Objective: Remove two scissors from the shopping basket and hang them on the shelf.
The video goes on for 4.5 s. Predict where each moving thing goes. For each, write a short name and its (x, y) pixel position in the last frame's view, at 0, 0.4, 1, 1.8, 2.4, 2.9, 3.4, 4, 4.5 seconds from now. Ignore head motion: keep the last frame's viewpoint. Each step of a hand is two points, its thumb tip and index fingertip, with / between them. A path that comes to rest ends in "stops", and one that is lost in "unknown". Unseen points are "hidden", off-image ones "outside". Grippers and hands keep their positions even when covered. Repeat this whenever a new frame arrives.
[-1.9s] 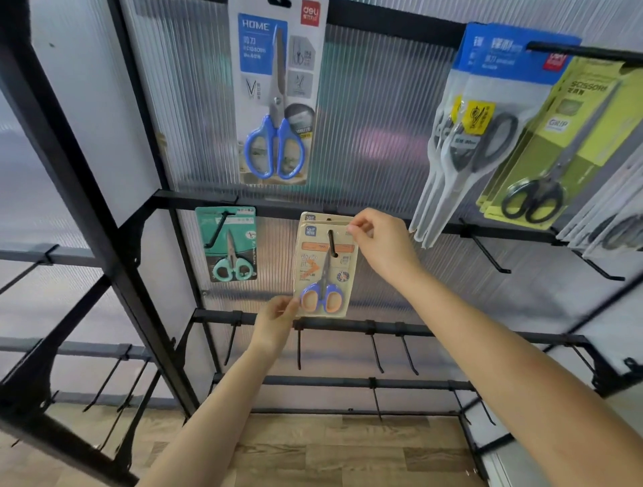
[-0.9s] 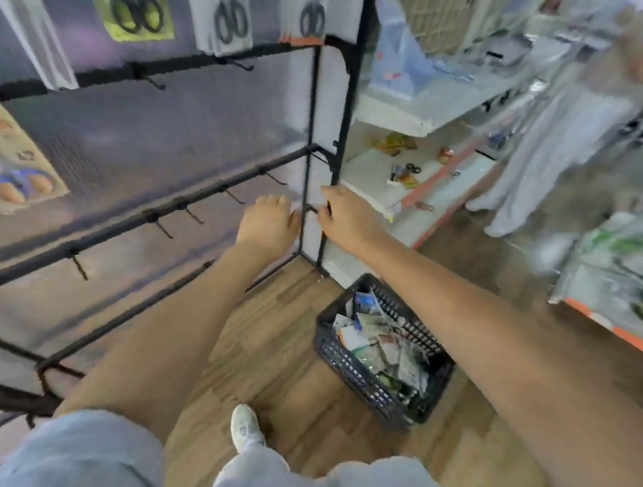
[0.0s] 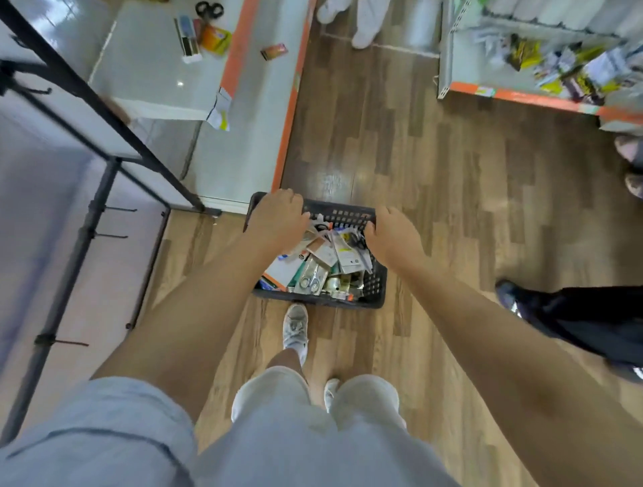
gray scissors on white and blue HOME card: (348, 253) (348, 253) (348, 253) (348, 253) (343, 246) (343, 253) (323, 256) (284, 255) (282, 259)
small black scissors on cream card: hidden hidden hidden hidden hidden (352, 242) (336, 241) (329, 243) (317, 246)
left hand: (306, 206)/(293, 202) (292, 217)/(286, 213) (287, 260)/(281, 261) (311, 267)/(318, 254) (322, 258)/(322, 245) (323, 248)/(325, 254) (317, 246)/(320, 246) (281, 247)/(284, 247) (276, 250)/(279, 249)
right hand: (372, 218)/(376, 216) (367, 232)/(370, 231) (341, 273)/(342, 270) (339, 263)/(350, 245) (344, 263)/(349, 245) (344, 251)/(338, 249) (334, 240)/(324, 246) (338, 244)/(331, 242) (326, 245)/(319, 243)

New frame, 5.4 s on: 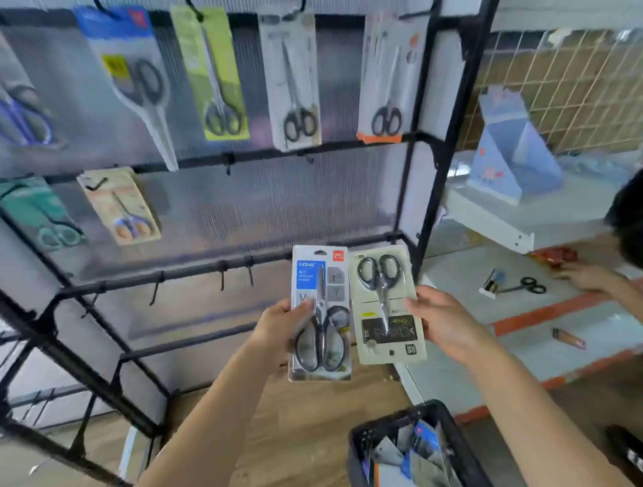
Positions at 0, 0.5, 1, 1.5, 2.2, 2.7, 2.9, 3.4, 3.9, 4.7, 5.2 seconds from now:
gray scissors on white and blue HOME card: (320, 312) (171, 268) (36, 307) (102, 250) (150, 248) (124, 259) (113, 260) (114, 261) (149, 277) (162, 301) (212, 266)
small black scissors on cream card: (386, 304) (233, 257) (98, 281) (162, 231) (209, 228) (176, 216) (163, 218) (157, 224) (171, 223) (181, 246) (226, 211)
left hand: (313, 302)/(318, 309) (153, 254)/(171, 259) (20, 286)/(43, 283) (86, 236)/(102, 235) (143, 235)/(152, 238) (124, 243)/(131, 246) (117, 247)/(123, 246) (119, 245)/(126, 245) (146, 265)/(155, 266) (162, 292)/(169, 292) (214, 255)/(217, 257)
right hand: (401, 301)/(394, 294) (259, 246)/(246, 241) (120, 251)/(112, 254) (180, 211)/(179, 211) (218, 209)/(211, 212) (162, 194)/(157, 196) (151, 193)/(149, 193) (145, 194)/(131, 185) (187, 192)/(190, 197) (200, 200)/(198, 205) (240, 167)/(238, 172)

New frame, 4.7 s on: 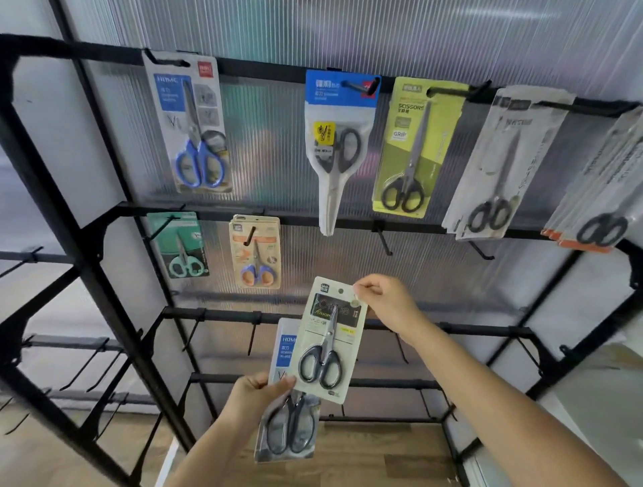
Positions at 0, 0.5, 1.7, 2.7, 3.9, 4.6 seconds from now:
gray scissors on white and blue HOME card: (289, 392) (347, 359) (353, 344) (331, 319) (388, 356) (516, 364)
small black scissors on cream card: (331, 339) (381, 308) (379, 294) (372, 268) (373, 263) (373, 263)
left hand: (294, 383)/(298, 381) (353, 348)/(355, 350) (357, 334)/(360, 336) (331, 312)/(333, 316) (381, 346)/(384, 344) (490, 378)/(494, 375)
right hand: (357, 286)/(351, 289) (408, 256)/(403, 260) (402, 243)/(396, 246) (393, 228)/(393, 222) (421, 278)/(414, 279) (545, 286)/(538, 284)

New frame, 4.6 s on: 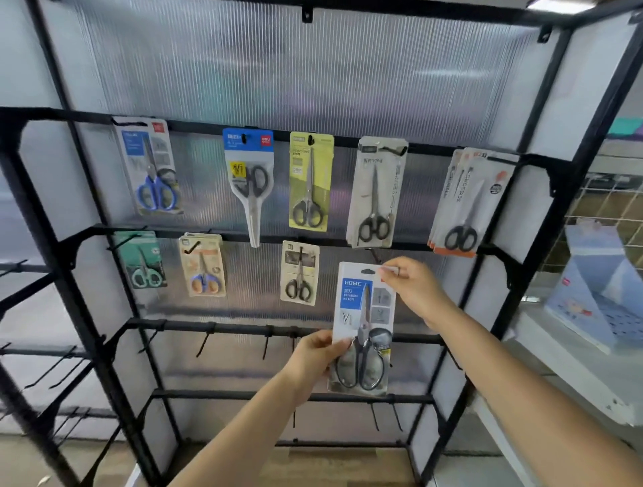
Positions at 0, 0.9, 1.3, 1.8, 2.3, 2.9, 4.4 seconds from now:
gray scissors on white and blue HOME card: (363, 328) (231, 274) (153, 213) (126, 175) (142, 172) (153, 166) hidden
left hand: (347, 341)/(353, 341) (219, 292)/(225, 294) (139, 232)/(141, 239) (109, 190)/(119, 198) (130, 187)/(128, 198) (143, 183)/(139, 193) outside
right hand: (378, 269)/(375, 269) (239, 217)/(234, 219) (160, 155)/(158, 155) (122, 111)/(124, 114) (148, 117)/(149, 121) (162, 117)/(170, 119) outside

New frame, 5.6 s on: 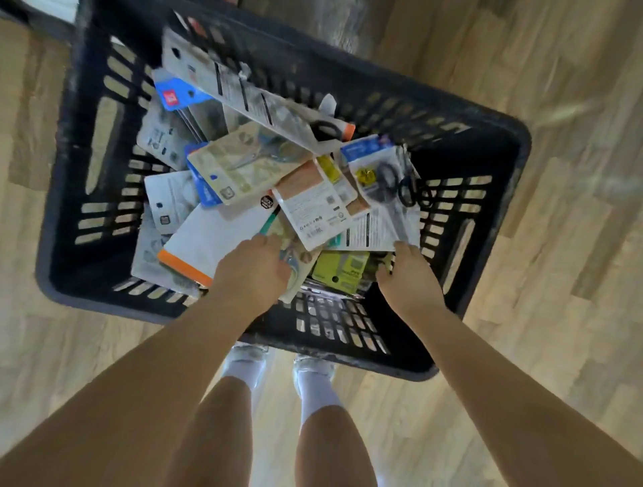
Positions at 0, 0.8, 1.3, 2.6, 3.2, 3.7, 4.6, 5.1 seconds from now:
black scissors in blue-topped clear pouch: (382, 189) (383, 186) (374, 210) hidden hidden hidden hidden hidden
left hand: (282, 250)/(275, 245) (291, 243)/(294, 203) (293, 214)/(307, 170) unknown
right hand: (384, 264)/(391, 247) (379, 208)/(404, 193) (353, 227)/(365, 224) unknown

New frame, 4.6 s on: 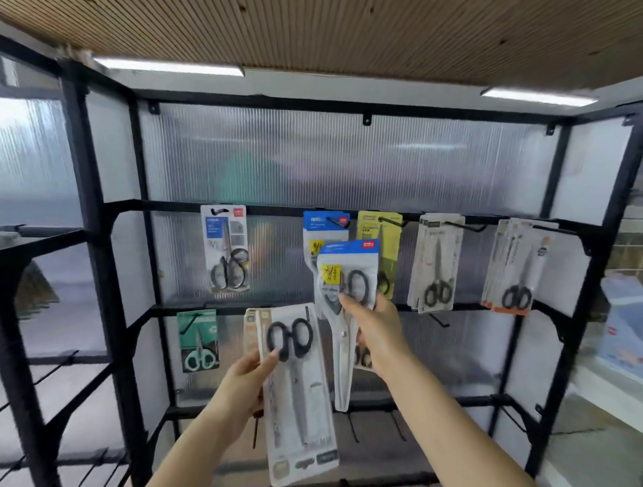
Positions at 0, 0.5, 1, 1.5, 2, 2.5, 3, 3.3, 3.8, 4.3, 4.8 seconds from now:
black scissors in blue-topped clear pouch: (346, 309) (351, 288) (335, 298) (340, 277) (339, 280) (326, 264) (316, 262) (325, 259) stops
long black scissors on white card: (296, 394) (352, 359) (329, 366) (325, 347) (326, 350) (311, 329) (262, 327) (277, 338) (399, 325) (481, 308) (461, 345)
left hand: (279, 351)/(290, 354) (362, 333)/(352, 323) (343, 347)/(334, 336) (341, 327)/(334, 315) (341, 330)/(337, 321) (323, 305)/(316, 305) (274, 306)/(267, 302) (294, 334)/(290, 324) (402, 323)/(398, 304) (454, 339)/(447, 352) (465, 345)/(456, 339)
right hand: (339, 294)/(342, 285) (353, 278)/(353, 279) (354, 239)/(353, 239) (355, 215)/(359, 219) (348, 223)/(351, 225) (334, 216)/(341, 217) (333, 237)/(341, 219) (319, 293)/(323, 264) (418, 309)/(428, 310) (526, 322)/(513, 316) (509, 350)/(503, 346)

